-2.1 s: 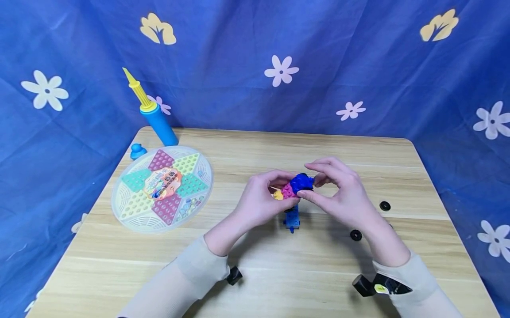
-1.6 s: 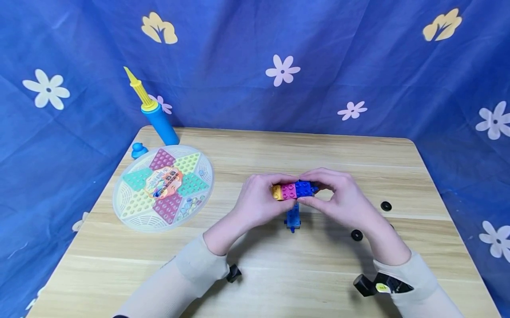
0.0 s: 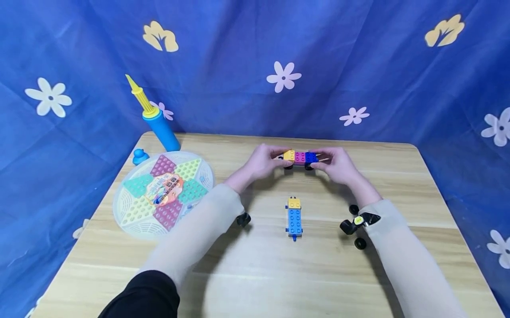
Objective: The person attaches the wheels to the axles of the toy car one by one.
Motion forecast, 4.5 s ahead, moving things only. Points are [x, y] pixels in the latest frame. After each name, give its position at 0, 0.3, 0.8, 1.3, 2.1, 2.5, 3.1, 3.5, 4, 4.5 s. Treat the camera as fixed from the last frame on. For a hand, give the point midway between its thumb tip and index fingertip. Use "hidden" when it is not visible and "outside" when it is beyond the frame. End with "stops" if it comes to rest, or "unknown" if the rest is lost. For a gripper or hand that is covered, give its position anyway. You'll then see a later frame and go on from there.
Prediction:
black toy wheel: [354, 209] [354, 209] [354, 209] [354, 209] [354, 209] [354, 209] [354, 209] [355, 210] [353, 208] [343, 209]
left hand: [278, 156] [277, 153] [274, 153] [271, 151] [284, 192] [283, 210] [283, 216] [283, 217] [283, 210] [286, 210]
right hand: [298, 159] [297, 155] [296, 155] [306, 155] [321, 178] [330, 190] [338, 209] [339, 212] [337, 210] [328, 210]

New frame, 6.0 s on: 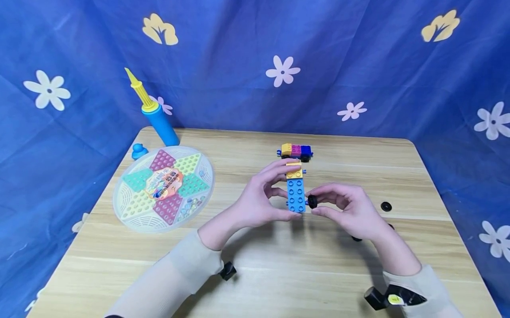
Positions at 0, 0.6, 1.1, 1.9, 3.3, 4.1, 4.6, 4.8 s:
right hand: [300, 205] [297, 207] [297, 205] [302, 206] [302, 210] [301, 202] [297, 213] [299, 216]

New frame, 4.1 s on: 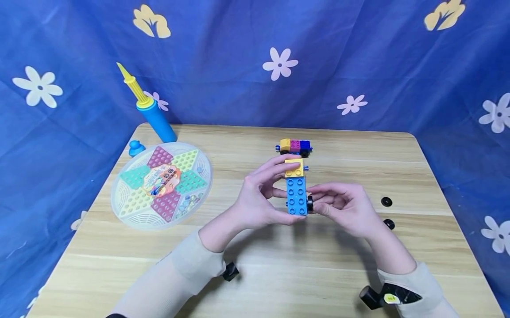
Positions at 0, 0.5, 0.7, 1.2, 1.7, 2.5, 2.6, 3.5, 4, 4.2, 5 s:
light blue and yellow toy car: [296, 188] [298, 192] [300, 193] [301, 187] [293, 185] [281, 183] [282, 183] [291, 184] [295, 186] stops
black toy wheel: [310, 204] [310, 209] [312, 210] [306, 207] [298, 206] [287, 203] [287, 203] [296, 205] [300, 207] stops
black toy wheel: hidden hidden hidden hidden hidden [356, 232] [356, 232] [334, 191] [316, 178] [309, 177] [305, 179]
left hand: [286, 194] [289, 196] [289, 195] [287, 174] [283, 176] [272, 173] [273, 173] [281, 175] [287, 176] stops
right hand: [298, 200] [294, 212] [296, 214] [294, 211] [296, 210] [340, 232] [340, 235] [318, 195] [299, 183] [293, 180] [289, 180]

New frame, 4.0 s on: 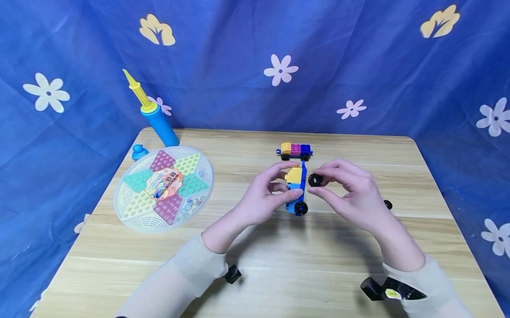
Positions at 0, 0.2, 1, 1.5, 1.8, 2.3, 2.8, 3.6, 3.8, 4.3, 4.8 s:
black toy wheel: [316, 180] [309, 178] [305, 181] [305, 181] [304, 182] [308, 185] [308, 186] hidden hidden hidden hidden
left hand: [287, 179] [289, 180] [288, 181] [288, 182] [287, 184] [289, 184] [284, 183] [282, 193] [281, 193] [279, 187] [270, 173]
right hand: [299, 185] [293, 182] [290, 182] [288, 183] [287, 186] [291, 188] [295, 189] [284, 193] [283, 195] [294, 192] [298, 192]

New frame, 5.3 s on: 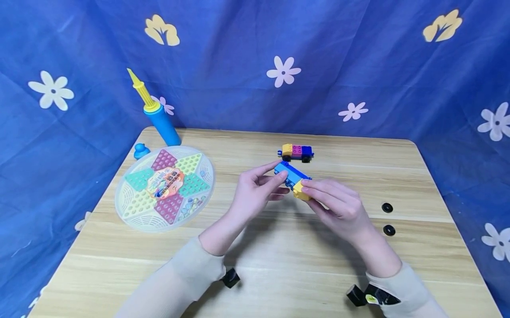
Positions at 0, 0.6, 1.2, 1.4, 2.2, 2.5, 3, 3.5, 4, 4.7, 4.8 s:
light blue and yellow toy car: [295, 178] [287, 178] [283, 179] [278, 178] [277, 187] [276, 189] [280, 191] [284, 191] [286, 192] [290, 193] [290, 193]
black toy wheel: hidden [287, 167] [285, 167] [281, 165] [282, 171] [282, 173] [288, 175] [292, 175] [294, 176] [299, 177] [300, 178]
black toy wheel: hidden hidden [296, 190] [292, 189] [286, 199] [285, 201] [289, 204] [292, 204] [295, 205] [298, 207] [299, 207]
black toy wheel: [387, 208] [387, 208] [387, 208] [387, 208] [387, 208] [387, 208] [390, 207] [390, 205] [373, 199] [355, 194] [352, 192]
left hand: [271, 167] [269, 166] [266, 166] [263, 165] [266, 175] [266, 175] [271, 177] [275, 178] [277, 178] [280, 179] [281, 180]
right hand: [291, 195] [282, 202] [298, 200] [319, 198] [364, 200] [366, 204] [374, 205] [372, 204] [355, 201] [332, 197] [331, 196]

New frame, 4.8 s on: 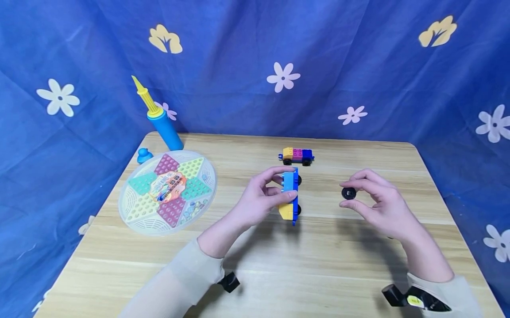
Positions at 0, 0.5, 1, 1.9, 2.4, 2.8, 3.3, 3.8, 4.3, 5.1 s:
light blue and yellow toy car: [290, 195] [294, 198] [295, 201] [298, 203] [297, 205] [295, 206] [295, 206] [293, 205] [293, 206] [294, 201]
black toy wheel: [348, 193] [337, 190] [321, 188] [308, 189] [307, 193] [305, 194] [304, 193] [301, 192] stops
left hand: [281, 182] [286, 185] [287, 187] [292, 191] [292, 195] [291, 196] [290, 196] [288, 195] stops
right hand: [330, 198] [319, 193] [303, 193] [290, 193] [290, 197] [288, 197] [288, 195] [285, 195] [285, 195] [288, 192]

